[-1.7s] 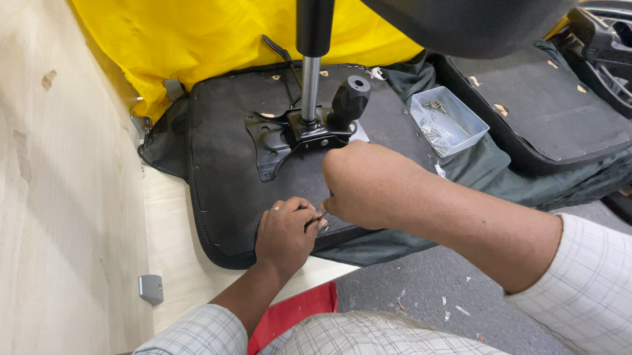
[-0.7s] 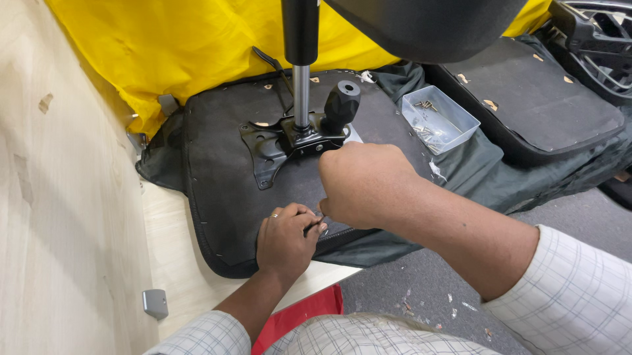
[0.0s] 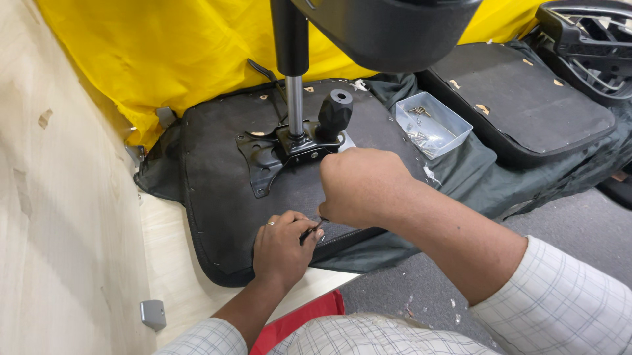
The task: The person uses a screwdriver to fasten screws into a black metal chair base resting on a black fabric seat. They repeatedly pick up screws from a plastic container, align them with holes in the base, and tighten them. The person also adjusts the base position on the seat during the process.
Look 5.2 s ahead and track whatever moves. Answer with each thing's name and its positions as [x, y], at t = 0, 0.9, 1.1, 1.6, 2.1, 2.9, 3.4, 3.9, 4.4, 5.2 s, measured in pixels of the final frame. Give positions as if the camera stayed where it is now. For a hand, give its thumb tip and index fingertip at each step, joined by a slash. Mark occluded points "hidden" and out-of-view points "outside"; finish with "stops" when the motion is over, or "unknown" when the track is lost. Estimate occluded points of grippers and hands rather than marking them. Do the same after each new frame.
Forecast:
black-handled screwdriver: [321, 221] [328, 212] [329, 212] [319, 210] [315, 214] [308, 203] [306, 209] [318, 210] [301, 208] [305, 210]
right hand: [329, 213]/[346, 193] [303, 196]/[321, 218] [314, 200]/[323, 221] [313, 183]/[312, 216] [311, 191]/[311, 221] [313, 163]/[303, 196] [293, 173]/[291, 193] [305, 206]/[302, 212] [281, 188]/[297, 208] [287, 196]/[298, 212]

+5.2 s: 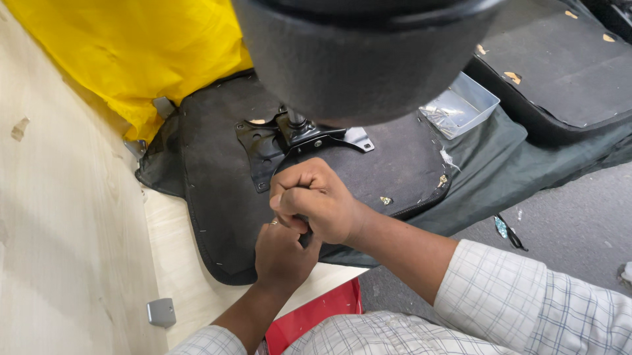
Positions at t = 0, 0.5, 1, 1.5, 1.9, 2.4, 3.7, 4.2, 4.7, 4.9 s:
black-handled screwdriver: [301, 218] [299, 221] [299, 216] [299, 220] [303, 215] [305, 217] [295, 226] [300, 219] [314, 218] [315, 219]
right hand: [280, 203]/[293, 221] [284, 201]/[297, 222] [286, 198]/[291, 217] [286, 197]/[292, 219] [293, 190]/[297, 212] [286, 192]/[291, 211] [283, 201]/[292, 224] [290, 193]/[292, 218] [297, 180]/[301, 204] [300, 178]/[301, 203]

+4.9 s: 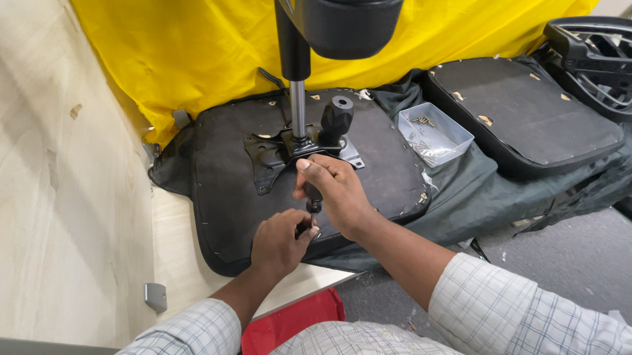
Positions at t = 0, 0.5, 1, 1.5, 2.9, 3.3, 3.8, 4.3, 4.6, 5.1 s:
black-handled screwdriver: [313, 199] [345, 226] [414, 244] [460, 259] [414, 162] [399, 162] [393, 161] [403, 166] [458, 155] [502, 160]
left hand: [317, 230]/[311, 229] [315, 234]/[314, 225] [315, 237]/[320, 233] [305, 251]/[296, 226] [369, 204]/[367, 202] [366, 206]/[362, 201] [363, 210]/[361, 201] [365, 200]/[358, 204] [414, 201]/[409, 201] [471, 193]/[461, 201]
right hand: [304, 163]/[302, 186] [348, 200]/[334, 221] [407, 209]/[402, 234] [441, 221]/[448, 247] [413, 154]/[423, 135] [388, 162]/[389, 135] [378, 172]/[389, 136] [387, 178]/[397, 142] [445, 150]/[460, 122] [493, 143]/[495, 138]

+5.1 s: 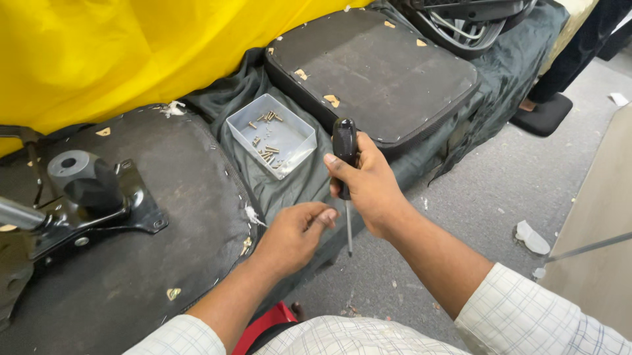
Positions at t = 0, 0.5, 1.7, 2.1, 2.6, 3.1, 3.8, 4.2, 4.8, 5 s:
black-handled screwdriver: [346, 173] [350, 138] [335, 145] [341, 152] [336, 157] [332, 170] [315, 145] [287, 187] [237, 207] [238, 205]
brass-coloured screw: hidden hidden hidden hidden hidden hidden [282, 187] [266, 224] [231, 292] [235, 293]
left hand: [331, 216]/[328, 224] [305, 164]/[293, 142] [290, 153]/[285, 152] [287, 152]/[277, 142] [276, 161]/[272, 153] [281, 151]/[277, 151] [283, 193]/[280, 183] [266, 230]/[265, 221] [232, 297]/[230, 290] [231, 295]/[231, 288]
right hand: [326, 157]/[334, 144] [326, 141]/[331, 135] [306, 124]/[304, 124] [311, 131]/[316, 126] [317, 140]/[322, 135] [313, 151]/[316, 149] [294, 149]/[283, 127] [274, 200]/[257, 178] [226, 186]/[224, 157] [227, 170]/[225, 151]

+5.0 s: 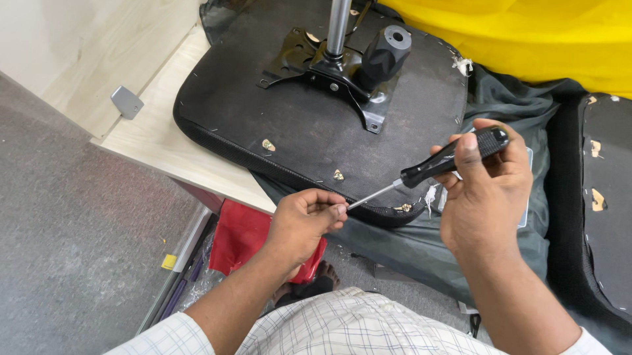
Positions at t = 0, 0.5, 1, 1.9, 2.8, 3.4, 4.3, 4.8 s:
black-handled screwdriver: [433, 168] [507, 155] [538, 127] [453, 142] [458, 81] [457, 74] [455, 64] [455, 64]
black metal chair base with gas lift column: [333, 59] [333, 59] [333, 59] [333, 59] [333, 59] [323, 51] stops
brass-coloured screw: [345, 208] [384, 194] [360, 137] [382, 125] [409, 60] [397, 59] hidden hidden
left hand: [343, 206]/[346, 203] [380, 188]/[382, 194] [359, 139]/[353, 142] [372, 120]/[367, 120] [355, 117]/[340, 109] [354, 118]/[334, 105] [354, 109]/[304, 49] [353, 111]/[307, 54]
right hand: [467, 139]/[479, 126] [532, 133]/[538, 126] [527, 112]/[531, 105] [386, 129]/[386, 132] [412, 56]/[416, 64] [402, 54]/[405, 51] [390, 75]/[387, 62] [390, 75]/[387, 63]

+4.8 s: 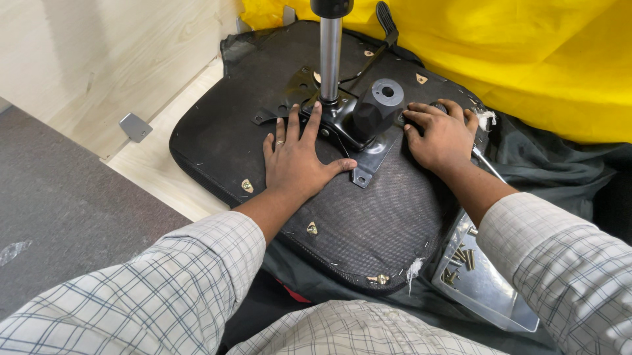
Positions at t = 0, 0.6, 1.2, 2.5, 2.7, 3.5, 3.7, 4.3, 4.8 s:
black metal chair base with gas lift column: [330, 105] [330, 102] [331, 101] [314, 114] [304, 108] [316, 109] [312, 116] [312, 107] [309, 108]
left hand: [358, 166]/[317, 105] [358, 173]/[318, 105] [361, 170]/[320, 104] [338, 113]/[304, 80] [322, 84]/[280, 59] [346, 90]/[310, 70] [350, 147]/[296, 94] [300, 138]/[276, 116] [265, 105]/[231, 113]
right hand: [408, 129]/[406, 115] [409, 126]/[408, 112] [409, 125]/[408, 110] [313, 172]/[351, 148] [325, 174]/[333, 129] [408, 129]/[414, 99] [393, 117]/[397, 110] [402, 157]/[408, 158] [337, 221]/[355, 216]

